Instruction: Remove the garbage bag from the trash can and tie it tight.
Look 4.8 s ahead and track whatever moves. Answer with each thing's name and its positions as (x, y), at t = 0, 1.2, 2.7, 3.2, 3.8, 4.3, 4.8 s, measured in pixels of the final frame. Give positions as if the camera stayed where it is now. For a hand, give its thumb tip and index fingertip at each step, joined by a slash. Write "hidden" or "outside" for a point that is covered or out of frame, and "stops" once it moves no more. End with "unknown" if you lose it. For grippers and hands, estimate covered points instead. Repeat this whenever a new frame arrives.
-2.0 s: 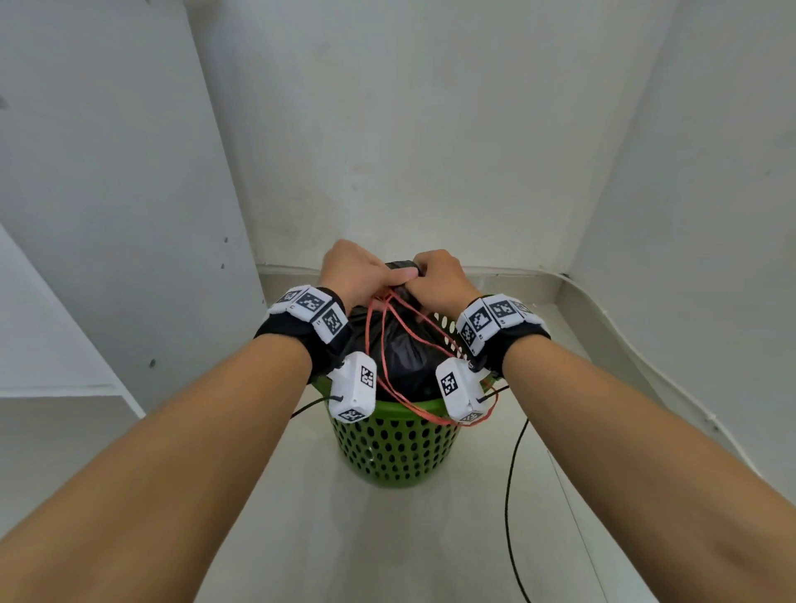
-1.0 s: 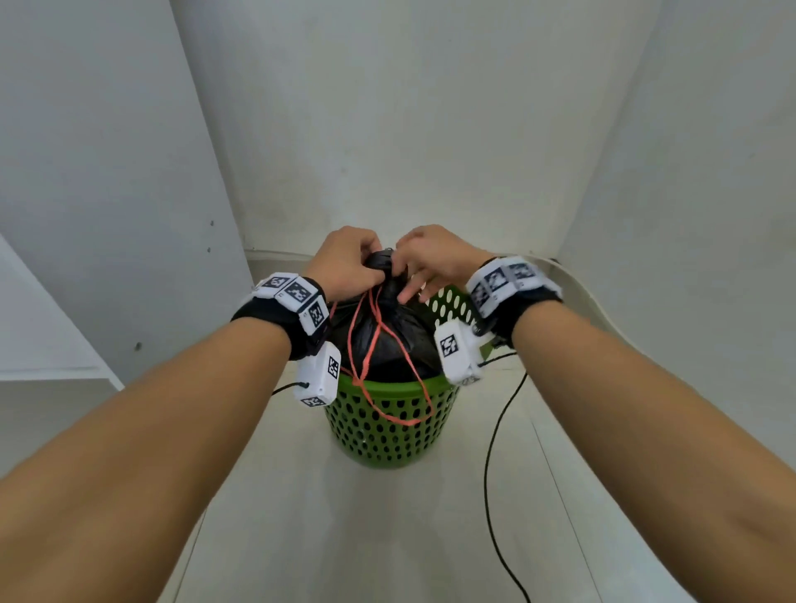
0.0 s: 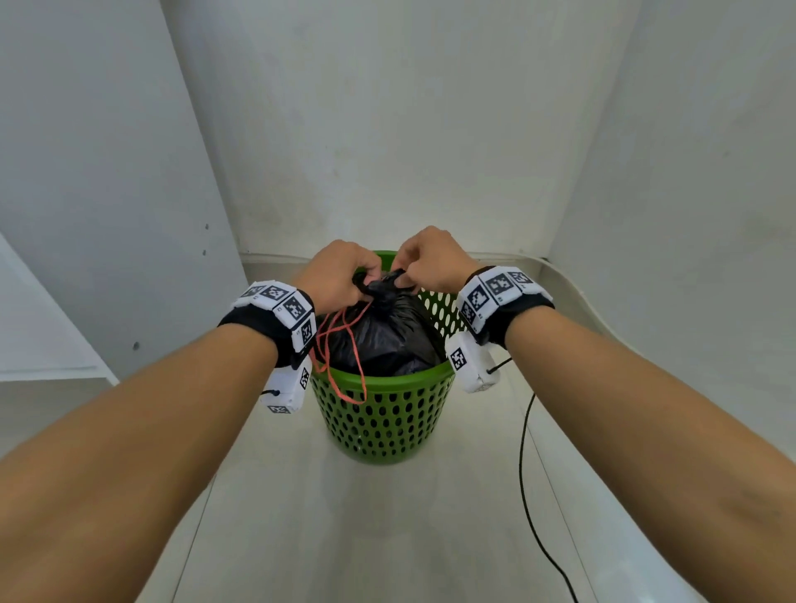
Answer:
left hand: (368, 299)/(365, 290) (354, 297)/(356, 293) (344, 296)/(345, 265) (352, 285)/(359, 268) (339, 286)/(350, 281) (349, 283)/(359, 266) (375, 282)/(373, 276)
right hand: (400, 282)/(395, 276) (385, 281)/(390, 269) (382, 292)/(365, 288) (395, 255)/(396, 260) (429, 172)/(442, 188) (391, 270)/(394, 272) (393, 290)/(404, 305)

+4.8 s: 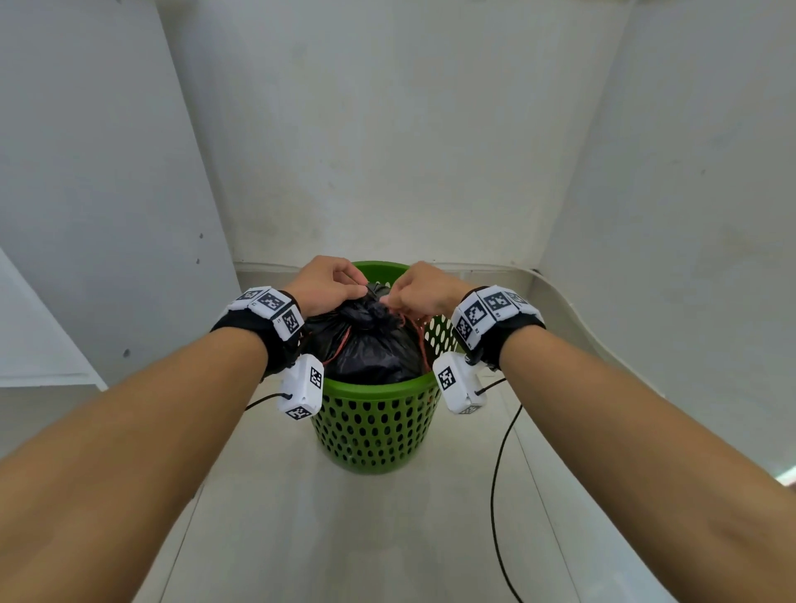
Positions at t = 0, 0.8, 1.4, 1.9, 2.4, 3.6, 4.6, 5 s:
left hand: (365, 291)/(364, 286) (345, 292)/(347, 289) (385, 317)/(381, 290) (387, 327)/(385, 304) (368, 321)/(368, 303) (396, 297)/(384, 297) (386, 304)/(380, 305) (380, 309)/(371, 303)
right hand: (383, 299)/(394, 314) (458, 198)/(444, 183) (435, 282)/(435, 287) (398, 294)/(405, 304) (450, 284)/(472, 280) (374, 236)/(387, 242) (371, 251)/(389, 269) (366, 238)/(382, 255)

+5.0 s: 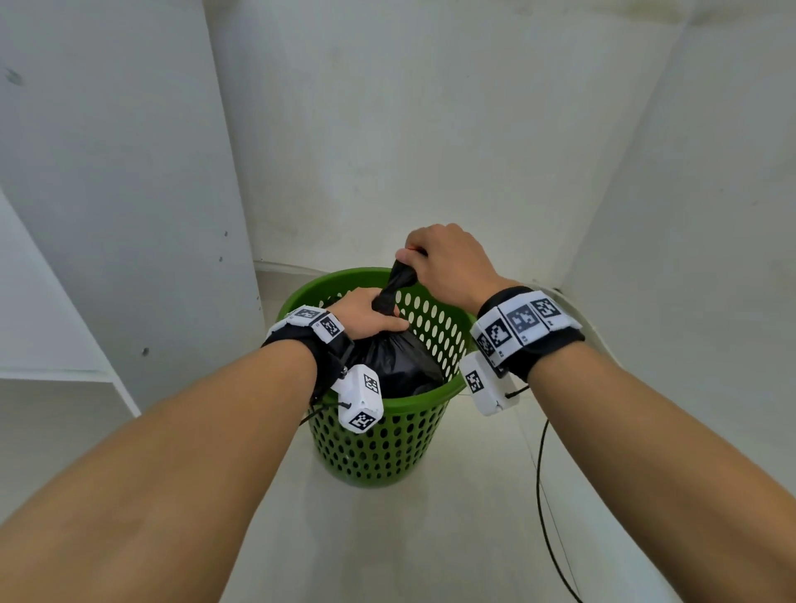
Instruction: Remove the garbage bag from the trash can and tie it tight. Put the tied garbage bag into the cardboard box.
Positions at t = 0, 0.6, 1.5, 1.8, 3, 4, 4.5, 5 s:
full black garbage bag with red drawstring: (393, 359) (360, 349) (378, 340) (407, 290) (412, 183) hidden hidden hidden
left hand: (406, 323)/(396, 316) (298, 331)/(289, 311) (317, 330)/(309, 316) (314, 327)/(308, 317) (335, 131)/(384, 167) unknown
right hand: (400, 249)/(415, 267) (338, 337)/(377, 317) (389, 285)/(382, 286) (451, 216)/(441, 206) (458, 109)/(462, 129) unknown

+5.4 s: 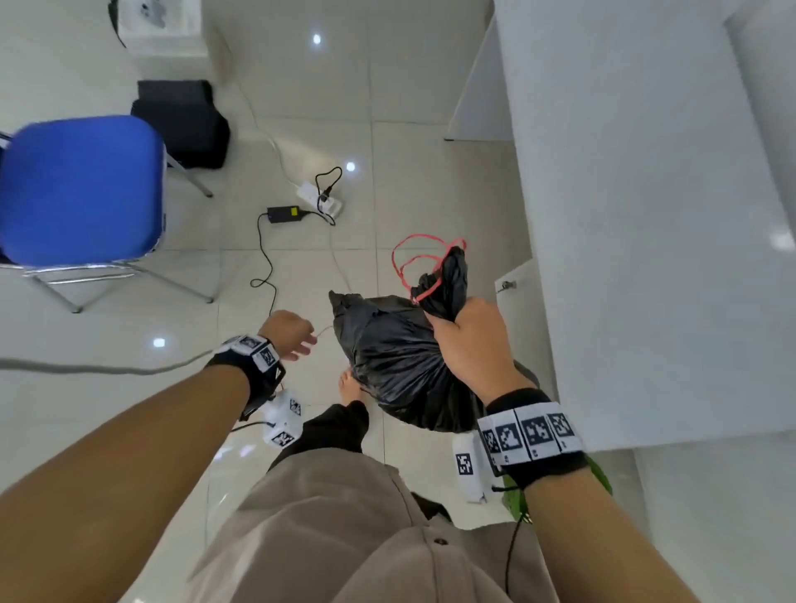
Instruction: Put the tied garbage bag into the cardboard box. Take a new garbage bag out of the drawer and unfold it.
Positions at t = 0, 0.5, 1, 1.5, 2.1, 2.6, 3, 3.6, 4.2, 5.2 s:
full black garbage bag with red drawstring: (410, 361) (383, 155) outside outside outside outside outside outside outside (541, 8)
left hand: (311, 329)/(314, 337) (273, 270)/(276, 276) (329, 132)/(326, 146) outside outside outside outside outside outside outside
right hand: (428, 307)/(453, 336) (400, 109)/(430, 110) outside outside outside outside outside outside outside outside

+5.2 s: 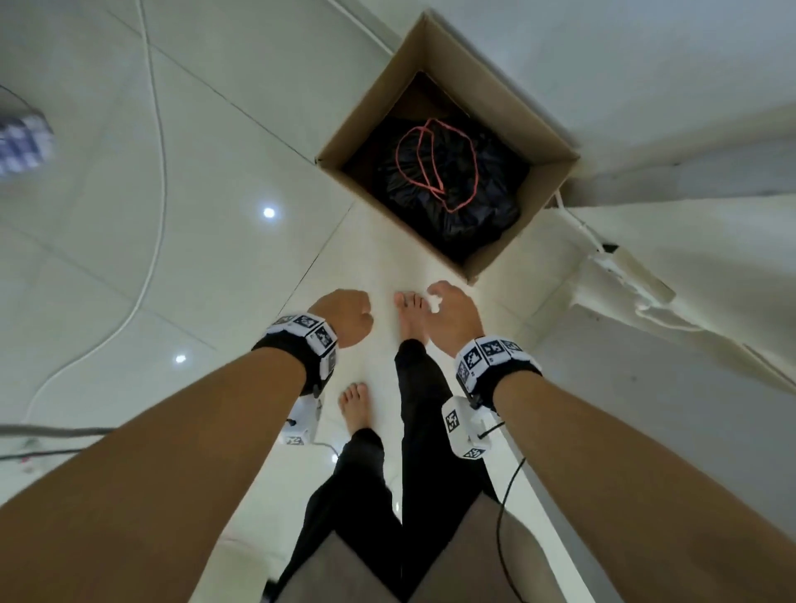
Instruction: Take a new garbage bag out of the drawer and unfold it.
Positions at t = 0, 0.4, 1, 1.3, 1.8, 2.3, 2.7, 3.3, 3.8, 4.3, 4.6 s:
left hand: (367, 310)/(367, 304) (289, 406)/(288, 414) (376, 561)/(366, 558) outside outside outside outside outside outside outside outside
right hand: (427, 300)/(428, 293) (455, 381)/(446, 391) outside outside outside outside outside outside outside outside outside

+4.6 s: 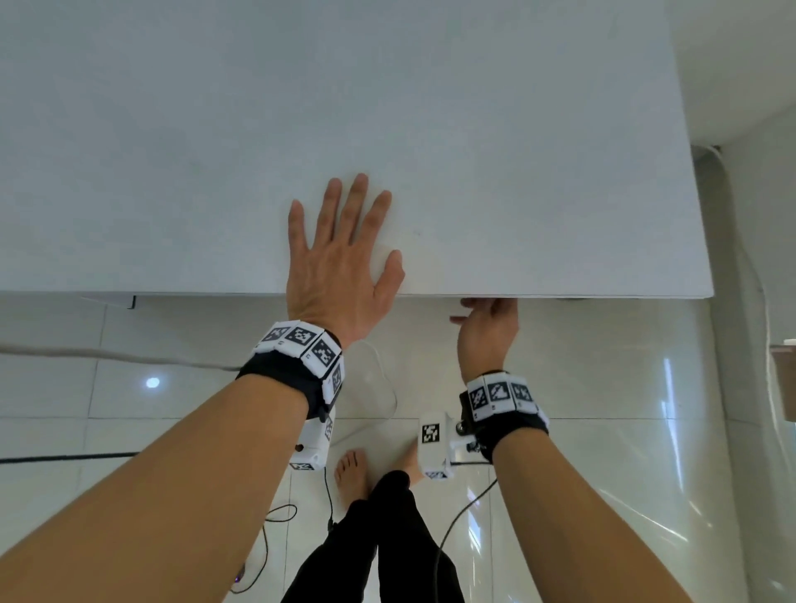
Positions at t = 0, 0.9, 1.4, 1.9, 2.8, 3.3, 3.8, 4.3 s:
white desk drawer: hidden (516, 320) (516, 337) (489, 349) (508, 305) hidden hidden hidden
folded black garbage bag: hidden hidden (542, 305) (494, 320) (461, 192) (460, 188) (460, 190) outside
left hand: (392, 252)/(378, 193) (483, 279)/(489, 258) (540, 326)/(542, 291) (439, 333)/(482, 293) (430, 239)/(470, 180) (443, 240)/(468, 164) (447, 237)/(469, 166) (446, 89)/(463, 116)
right hand: (491, 298)/(483, 287) (504, 343)/(489, 349) (497, 374)/(489, 377) (484, 389)/(481, 401) (490, 314)/(480, 325) (480, 301)/(501, 273) (474, 299)/(481, 286) (520, 370)/(510, 357)

